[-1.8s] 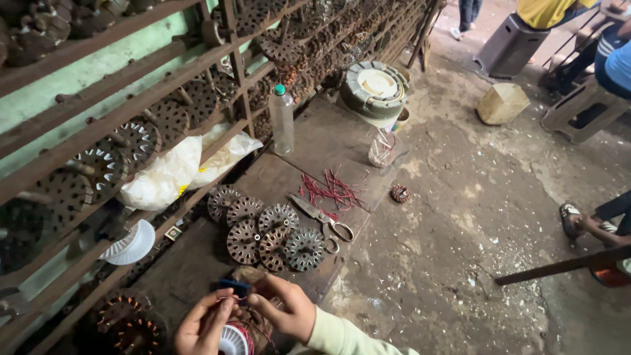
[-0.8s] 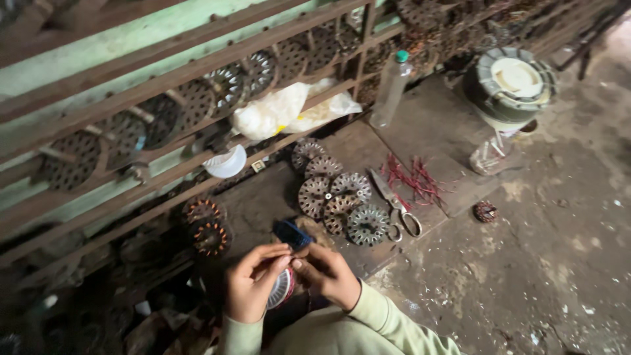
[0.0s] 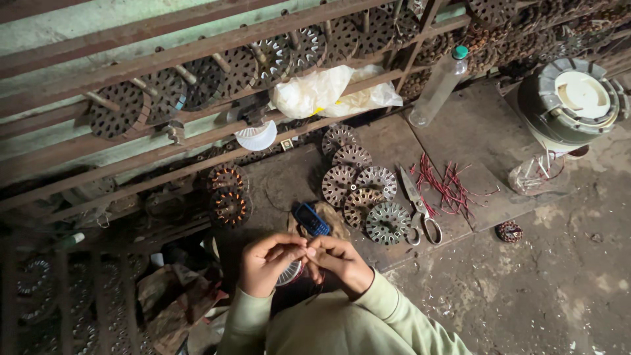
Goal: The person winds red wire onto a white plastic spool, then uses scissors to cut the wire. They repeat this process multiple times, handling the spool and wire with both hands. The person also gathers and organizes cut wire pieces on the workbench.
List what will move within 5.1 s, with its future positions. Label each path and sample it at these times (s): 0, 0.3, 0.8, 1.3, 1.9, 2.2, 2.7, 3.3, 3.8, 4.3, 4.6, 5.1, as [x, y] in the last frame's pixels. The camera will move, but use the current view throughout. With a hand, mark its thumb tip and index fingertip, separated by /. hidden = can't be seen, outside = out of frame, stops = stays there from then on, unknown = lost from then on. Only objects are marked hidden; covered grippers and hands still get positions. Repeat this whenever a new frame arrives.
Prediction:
large metal scissors: [420, 207] [420, 207] [420, 207] [420, 207] [420, 207] [420, 207] [420, 207] [420, 207] [420, 207] [419, 206] [415, 207] [425, 249]
red wire strands: [306, 252] [308, 245] [305, 244] [306, 245] [305, 240] [274, 227] [252, 247] [306, 283] [311, 282] [318, 271] [317, 271] [318, 243]
left hand: [300, 252]/[300, 242] [300, 245]/[301, 238] [299, 245]/[299, 234] [300, 245]/[302, 233] [299, 244]/[299, 230] [246, 222]/[236, 212] [212, 239]/[201, 231] [310, 293]/[305, 287] [299, 287]/[297, 284] [301, 278]/[299, 277] [304, 280]/[300, 279] [301, 251]/[298, 252]
right hand: [312, 251]/[309, 261] [311, 252]/[309, 260] [310, 253]/[305, 258] [313, 249]/[308, 255] [309, 249]/[306, 256] [310, 241]/[305, 252] [301, 256]/[305, 259] [319, 290]/[318, 293] [333, 263]/[330, 257] [413, 229]/[429, 216] [408, 229]/[413, 224] [439, 274]/[422, 279]

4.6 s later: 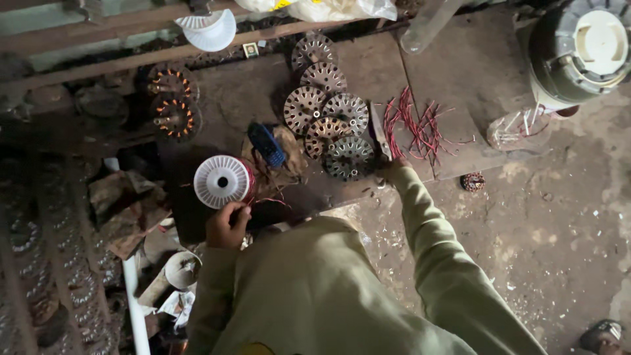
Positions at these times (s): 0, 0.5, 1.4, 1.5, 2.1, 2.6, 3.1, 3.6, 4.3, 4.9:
large metal scissors: [384, 146] [378, 193] [262, 190] [257, 189] [305, 174] stops
blue keypad phone: [266, 144] [266, 144] [266, 144] [266, 144] [266, 144] [266, 144] [266, 144] [266, 144] [273, 139] [255, 150]
red wire strands: [263, 200] [270, 171] [244, 166] [242, 166] [211, 213] [214, 220] [240, 205] [241, 178] [210, 200] [239, 179]
left hand: [248, 208]/[245, 206] [250, 177]/[247, 178] [237, 170]/[235, 165] [234, 171]/[232, 164] [187, 185]/[191, 178] [198, 199]/[200, 195] [218, 201]/[223, 196] [249, 192]/[257, 187] [239, 226]/[243, 218] [243, 220]/[244, 212]
right hand: [371, 168]/[378, 163] [386, 218]/[370, 220] [269, 211]/[276, 218] [266, 210]/[273, 220] [299, 189]/[319, 192] [298, 186]/[300, 169] [266, 178]/[269, 178] [279, 184]/[279, 181] [270, 142]/[283, 133] [242, 173]/[235, 185]

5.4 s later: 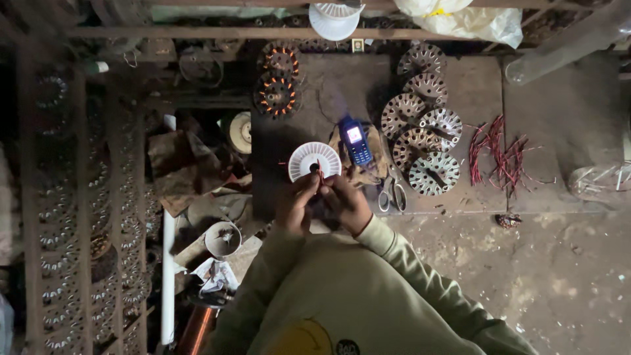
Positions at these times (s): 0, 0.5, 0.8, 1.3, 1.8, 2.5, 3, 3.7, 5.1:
red wire strands: [320, 177] [327, 174] [333, 167] [328, 158] [333, 162] [333, 159] [318, 157] [279, 173] [323, 191]
left hand: [312, 179]/[322, 176] [321, 179]/[329, 178] [325, 179]/[331, 174] [320, 162]/[327, 159] [325, 170]/[332, 171] [332, 168]/[336, 166] [313, 155]/[323, 155] [231, 165]/[235, 159] [312, 194]/[312, 193]
right hand: [323, 192]/[323, 189] [330, 179]/[332, 168] [333, 164]/[335, 157] [330, 161]/[333, 152] [338, 172]/[334, 160] [342, 167]/[336, 160] [327, 175]/[319, 172] [316, 183]/[318, 187] [377, 177]/[383, 174]

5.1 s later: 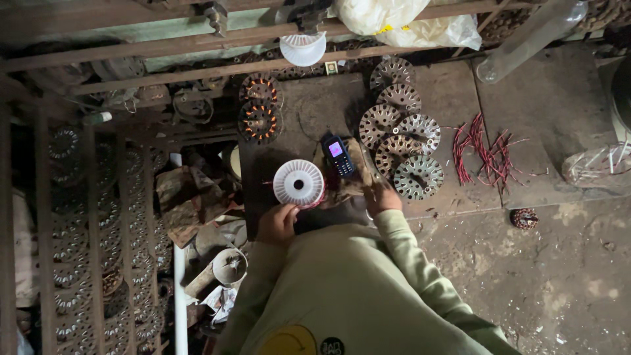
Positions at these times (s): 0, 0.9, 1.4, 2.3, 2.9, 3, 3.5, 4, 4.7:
large metal scissors: [374, 178] [382, 195] [361, 215] [323, 197] [384, 164] [384, 167] stops
red wire strands: [307, 205] [305, 203] [300, 180] [292, 184] [270, 197] [273, 199] [280, 203] [295, 186] [299, 172]
left hand: [296, 209]/[297, 208] [293, 203]/[294, 201] [294, 179]/[297, 177] [287, 185]/[288, 182] [267, 203]/[268, 199] [272, 203]/[272, 197] [277, 206]/[278, 198] [287, 186]/[295, 182] [297, 176]/[300, 169]
right hand: [364, 187]/[370, 184] [381, 213]/[381, 214] [381, 237]/[377, 237] [337, 224]/[332, 216] [376, 180]/[394, 173] [377, 183]/[392, 172] [362, 180]/[364, 167] [342, 175]/[345, 168] [301, 187]/[302, 191]

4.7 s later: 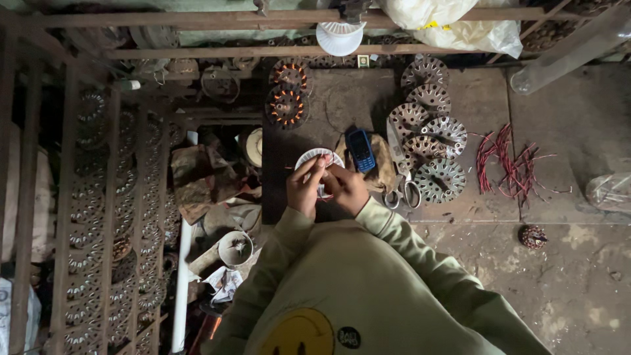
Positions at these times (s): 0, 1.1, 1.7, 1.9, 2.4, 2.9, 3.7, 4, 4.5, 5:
large metal scissors: [402, 166] [402, 166] [402, 166] [402, 166] [402, 166] [402, 166] [402, 167] [408, 181] [347, 183] [334, 180]
red wire strands: [324, 160] [276, 142] [253, 157] [260, 155] [324, 185] [325, 182] [319, 168] [316, 155] [313, 153] [307, 157]
left hand: [322, 163]/[325, 157] [257, 138]/[259, 129] [195, 148]/[194, 138] [205, 151]/[204, 141] [318, 188]/[315, 167] [328, 202]/[331, 196] [311, 179]/[309, 174] [308, 166]/[305, 161] [308, 161]/[305, 153] [303, 164]/[309, 158]
right hand: [325, 175]/[325, 179] [301, 148]/[300, 157] [309, 163]/[313, 180] [318, 164]/[318, 180] [330, 189]/[323, 192] [333, 199]/[332, 205] [390, 184]/[410, 179] [397, 203]/[407, 211] [360, 208]/[352, 198] [348, 224]/[346, 215]

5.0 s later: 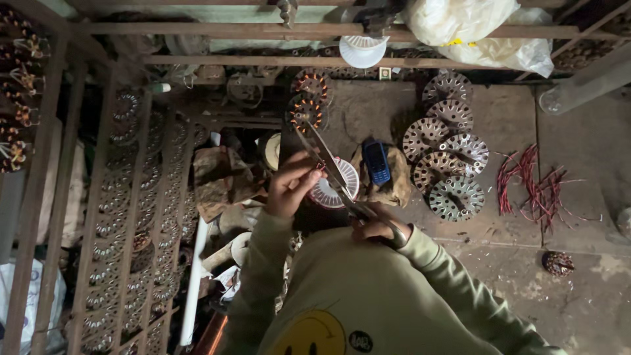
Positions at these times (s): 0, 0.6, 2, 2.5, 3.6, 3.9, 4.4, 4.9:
large metal scissors: [345, 193] [384, 184] [398, 175] stops
red wire strands: [320, 168] [330, 156] [327, 154] [338, 163] [357, 171] [350, 168] [294, 155] [290, 169]
left hand: [316, 175]/[323, 169] [323, 163]/[330, 156] [323, 163]/[328, 154] [331, 166]/[346, 162] [346, 170]/[351, 156] [337, 164]/[342, 152] [249, 140]/[234, 131] [245, 153]/[240, 148]
right hand: [357, 236]/[356, 227] [379, 220]/[378, 210] [334, 168]/[332, 173] [346, 176]/[342, 176] [363, 168]/[361, 179] [358, 172]/[348, 186] [337, 167]/[332, 182] [338, 180]/[334, 183]

